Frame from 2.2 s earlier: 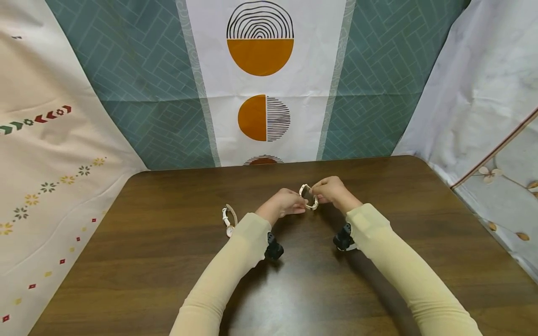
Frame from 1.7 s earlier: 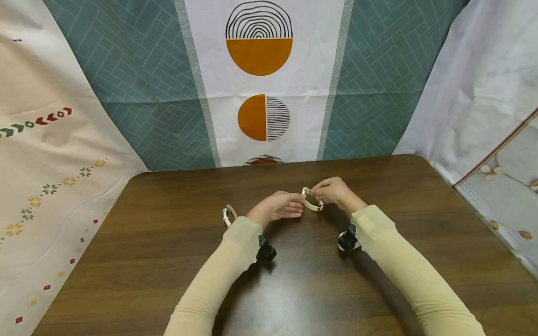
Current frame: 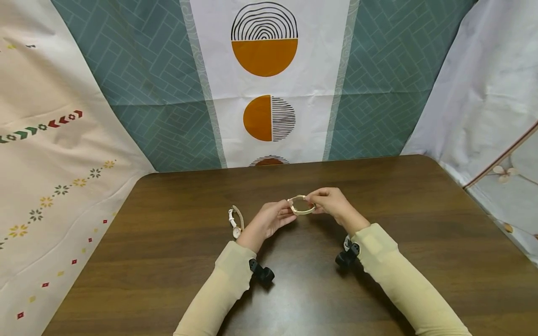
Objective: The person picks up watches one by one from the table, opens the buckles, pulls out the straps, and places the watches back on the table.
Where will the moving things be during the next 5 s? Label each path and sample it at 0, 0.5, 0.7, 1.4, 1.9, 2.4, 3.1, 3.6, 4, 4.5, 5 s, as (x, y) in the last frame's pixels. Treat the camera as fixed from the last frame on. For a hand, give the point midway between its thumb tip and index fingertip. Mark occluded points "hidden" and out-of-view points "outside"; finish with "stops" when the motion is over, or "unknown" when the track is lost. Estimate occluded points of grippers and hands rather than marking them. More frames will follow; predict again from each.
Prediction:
cream watch with rectangular face: (303, 205) (302, 208) (301, 211) (297, 225) (298, 227) (298, 227) (299, 226) (300, 224) (300, 224) (298, 221) (296, 215)
left hand: (291, 204) (291, 206) (291, 208) (297, 214) (297, 216) (297, 217) (293, 218) (294, 219) (293, 220) (291, 218) (286, 214)
right hand: (305, 199) (305, 202) (304, 205) (298, 214) (300, 215) (300, 215) (301, 214) (303, 214) (303, 214) (301, 210) (302, 207)

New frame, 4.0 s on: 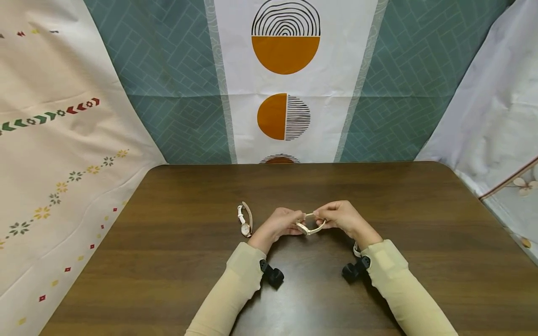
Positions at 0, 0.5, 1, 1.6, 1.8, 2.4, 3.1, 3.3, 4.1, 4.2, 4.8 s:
left hand: (304, 220) (301, 218) (297, 214) (300, 210) (300, 211) (301, 208) (302, 209) (303, 209) (306, 211) (306, 212) (308, 216)

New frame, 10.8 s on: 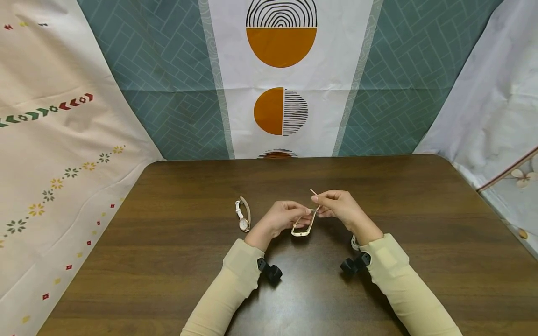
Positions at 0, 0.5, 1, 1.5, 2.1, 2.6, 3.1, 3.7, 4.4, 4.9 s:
cream watch with rectangular face: (305, 220) (303, 218) (298, 212) (298, 212) (297, 212) (300, 212) (300, 211) (297, 212) (299, 212) (301, 210)
left hand: (308, 213) (305, 209) (302, 202) (303, 201) (303, 201) (304, 201) (304, 199) (304, 201) (305, 200) (304, 194)
right hand: (312, 200) (310, 199) (306, 191) (305, 190) (304, 190) (306, 188) (307, 185) (303, 186) (305, 185) (307, 183)

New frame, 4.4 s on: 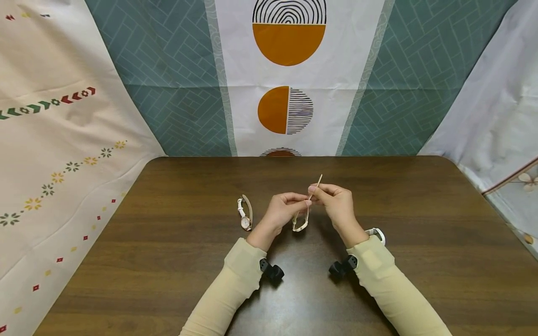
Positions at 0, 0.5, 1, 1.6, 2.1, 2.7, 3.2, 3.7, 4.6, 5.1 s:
cream watch with rectangular face: (302, 214) (304, 212) (304, 212) (303, 214) (297, 208) (296, 207) (296, 207) (294, 205) (296, 210) (297, 211)
left hand: (308, 201) (307, 196) (306, 197) (306, 200) (298, 193) (297, 192) (295, 192) (291, 189) (293, 191) (295, 193)
right hand: (309, 187) (311, 184) (310, 186) (309, 186) (307, 191) (298, 204) stops

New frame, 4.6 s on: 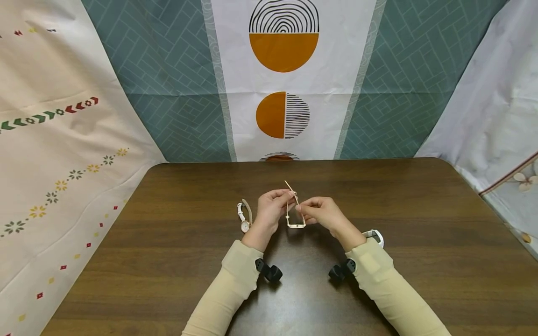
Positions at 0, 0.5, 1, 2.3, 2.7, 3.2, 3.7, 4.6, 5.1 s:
left hand: (291, 193) (293, 195) (291, 194) (280, 188) (278, 189) (278, 194) (279, 196) (274, 192) (276, 191)

